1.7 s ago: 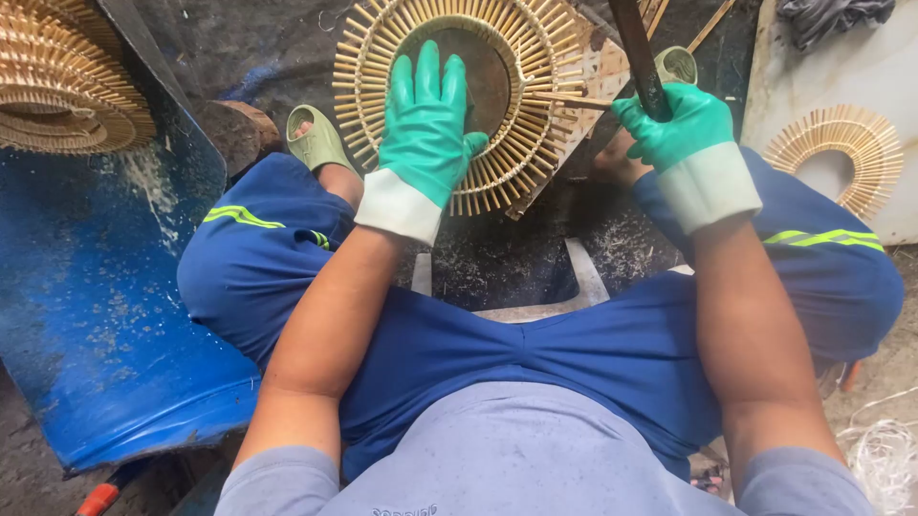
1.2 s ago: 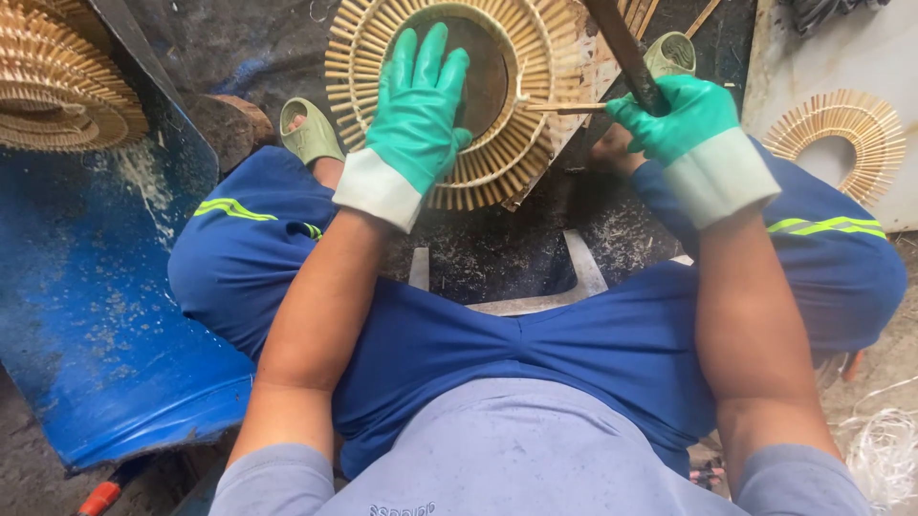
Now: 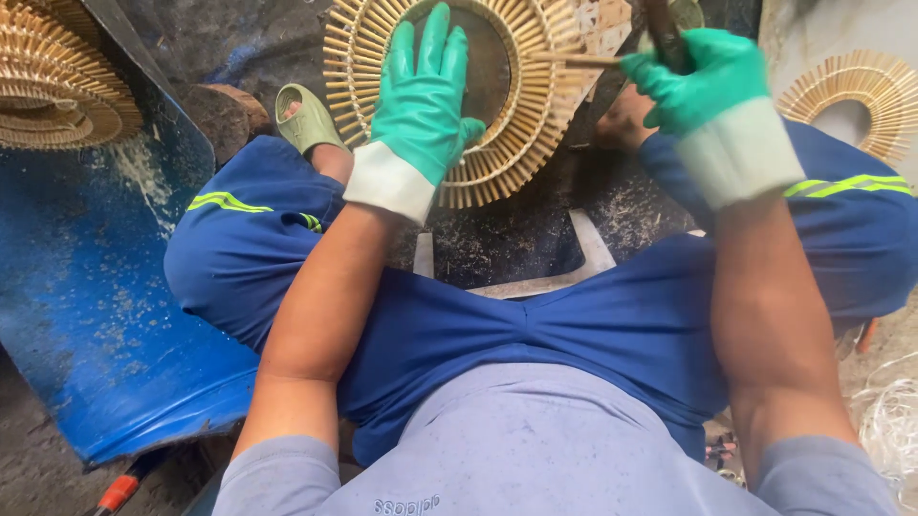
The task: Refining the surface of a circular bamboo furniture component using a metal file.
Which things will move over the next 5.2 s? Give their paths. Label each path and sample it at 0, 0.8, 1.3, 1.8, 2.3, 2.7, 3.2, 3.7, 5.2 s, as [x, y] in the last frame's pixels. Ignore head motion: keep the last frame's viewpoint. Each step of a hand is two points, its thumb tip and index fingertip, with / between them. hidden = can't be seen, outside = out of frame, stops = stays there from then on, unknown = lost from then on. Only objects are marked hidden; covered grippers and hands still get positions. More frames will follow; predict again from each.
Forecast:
long dark metal file: [661, 32] [748, 172] [757, 141] [661, 71] [667, 80] [718, 127] [716, 99] [648, 64] [700, 98]
thin bamboo stick: [585, 59] [579, 142] [582, 127] [584, 80] [585, 92] [556, 135] [579, 102] [577, 69] [555, 107]
left hand: [480, 131]/[454, 27] [484, 126]/[479, 30] [479, 122]/[470, 32] [488, 129]/[460, 27] [477, 132]/[468, 34] [478, 129]/[465, 37] [458, 117]/[471, 36] [481, 121]/[456, 27] unknown
right hand: [636, 60]/[642, 76] [611, 132]/[601, 127] [634, 119]/[628, 106] [628, 85]/[636, 79] [627, 89]/[633, 93] [609, 108]/[604, 103] [639, 83]/[637, 80] [619, 66]/[627, 61] [621, 78]/[618, 77]

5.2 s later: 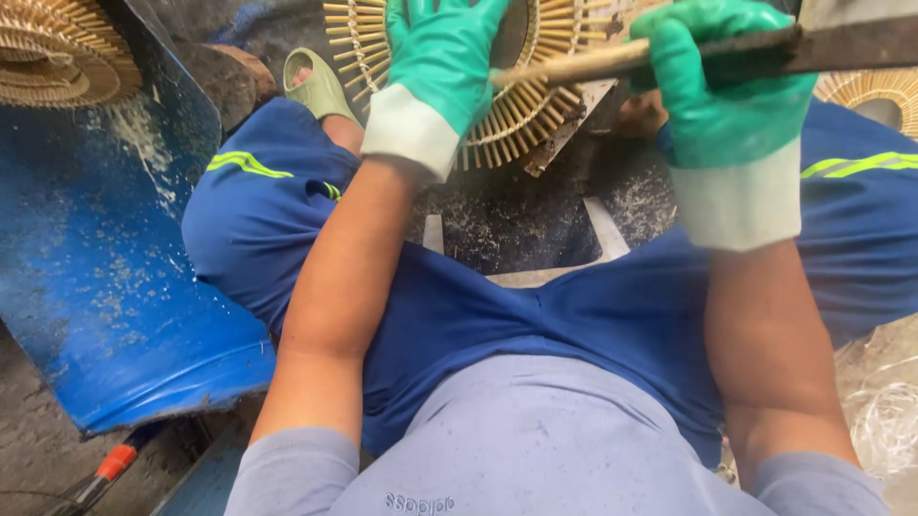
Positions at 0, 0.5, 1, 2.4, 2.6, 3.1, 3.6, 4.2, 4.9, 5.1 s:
circular spoked bamboo ring: hidden [459, 39] [481, 32] [482, 42] [483, 43] [483, 41] [486, 42] [477, 39] [471, 46] [472, 48]
long dark metal file: [767, 54] [758, 57] [709, 34] [792, 54] [767, 59] [777, 56] [729, 27] [741, 21] [770, 23] [768, 20]
thin bamboo stick: [595, 63] [605, 62] [621, 36] [675, 51] [616, 67] [622, 71] [647, 28] [649, 18] [636, 28] [659, 17]
right hand: [676, 29]/[672, 29] [681, 34]/[684, 34] [670, 36]/[682, 39] [727, 28]/[726, 35] [685, 35]/[689, 42] [687, 37]/[693, 33] [697, 16]/[702, 28] [704, 7]/[700, 22] [692, 14]/[691, 12] [713, 25]/[722, 24]

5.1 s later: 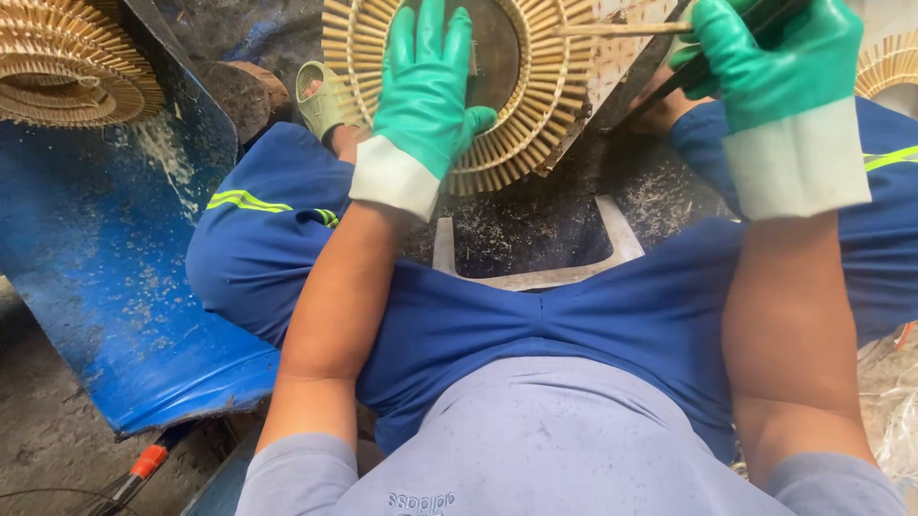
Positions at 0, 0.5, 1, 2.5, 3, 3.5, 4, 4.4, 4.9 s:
circular spoked bamboo ring: [458, 60] [455, 60] [451, 47] [447, 30] [448, 28] [445, 30] [458, 33] [462, 62] [296, 70]
long dark metal file: [746, 29] [669, 41] [665, 34] [661, 179] [620, 209] [618, 212] [706, 143] [622, 86] [792, 28]
thin bamboo stick: [634, 29] [598, 45] [593, 34] [641, 75] [604, 170] [613, 192] outside outside [630, 63]
left hand: [487, 117]/[460, 8] [485, 114]/[474, 6] [483, 98]/[481, 12] [488, 87]/outside [489, 84]/outside [491, 81]/outside [497, 100]/outside [486, 194]/[511, 153] [307, 147]/[279, 92]
right hand: [690, 35]/[700, 33] [640, 33]/[646, 43] [639, 19]/[647, 28] [678, 64]/[665, 46] [613, 158]/[580, 152] [622, 177]/[576, 163] [728, 52]/[676, 56] [671, 5]/[660, 9] outside

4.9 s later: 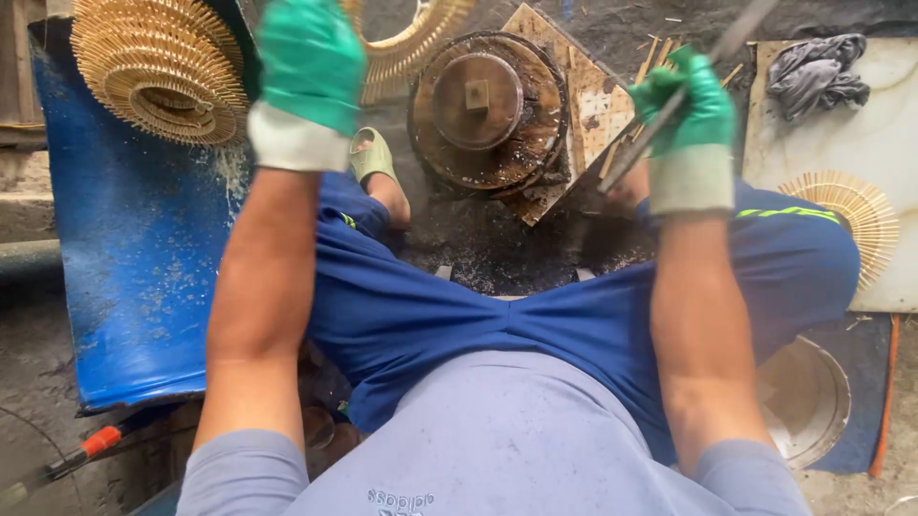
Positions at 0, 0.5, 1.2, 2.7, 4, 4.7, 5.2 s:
circular spoked bamboo ring: [394, 32] [475, 93] [463, 86] [467, 107] [458, 106] [451, 114] [473, 88]
long dark metal file: [681, 97] [620, 70] [570, 56] [588, 208] [565, 221] [557, 233] [587, 198]
left hand: [382, 84]/[382, 38] [386, 111]/[381, 87] [494, 125]/[470, 33] [492, 138]/[503, 50] [502, 144]/[508, 86] [497, 147]/[493, 78] [508, 124]/[498, 39]
right hand: [695, 61]/[676, 63] [598, 75]/[590, 86] [546, 83]/[550, 94] [593, 177]/[583, 163] [570, 185]/[569, 172] [560, 187]/[560, 172] [585, 168]/[579, 159]

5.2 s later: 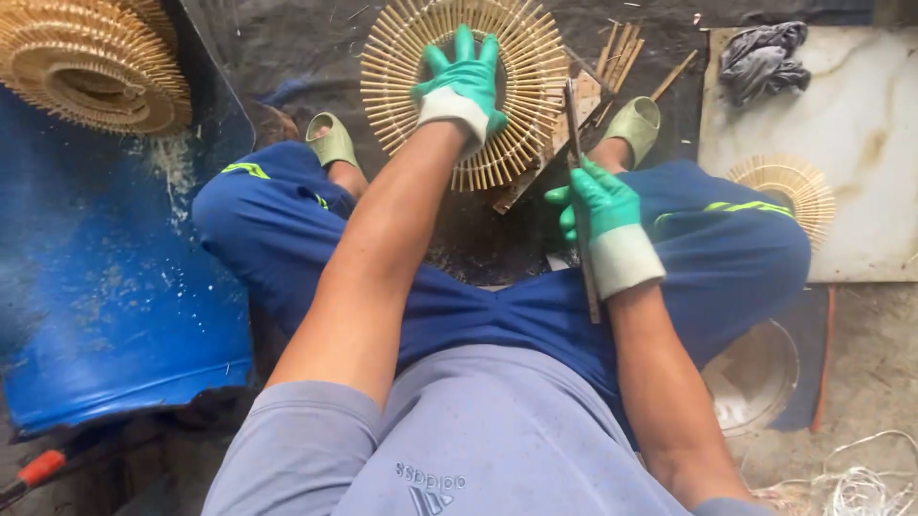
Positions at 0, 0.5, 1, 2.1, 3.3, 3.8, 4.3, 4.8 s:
long dark metal file: [582, 201] [591, 200] [593, 191] [601, 186] [590, 217] [590, 199] [594, 196] [597, 190]
right hand: [580, 171]/[572, 161] [588, 168]/[582, 158] [592, 163]/[584, 157] [596, 155]/[590, 151] [589, 184]/[587, 173] [589, 170]/[587, 161] [591, 167]/[587, 156] [590, 162]/[587, 151]

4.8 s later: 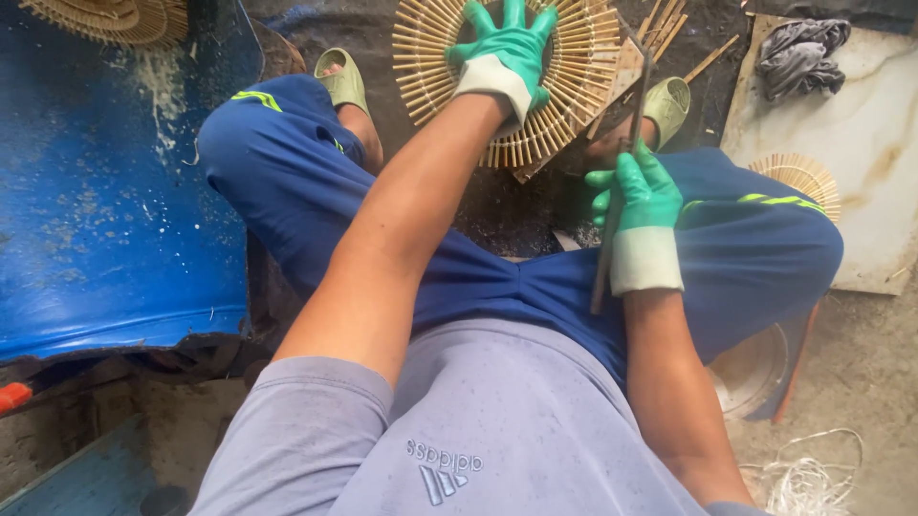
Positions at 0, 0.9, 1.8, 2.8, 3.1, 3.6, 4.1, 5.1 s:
left hand: [538, 99]/[550, 5] [529, 94]/[538, 10] [539, 91]/[539, 3] [533, 102]/[546, 16] [532, 100]/[539, 4] [526, 103]/[541, 9] [518, 106]/outside [525, 100]/[538, 5]

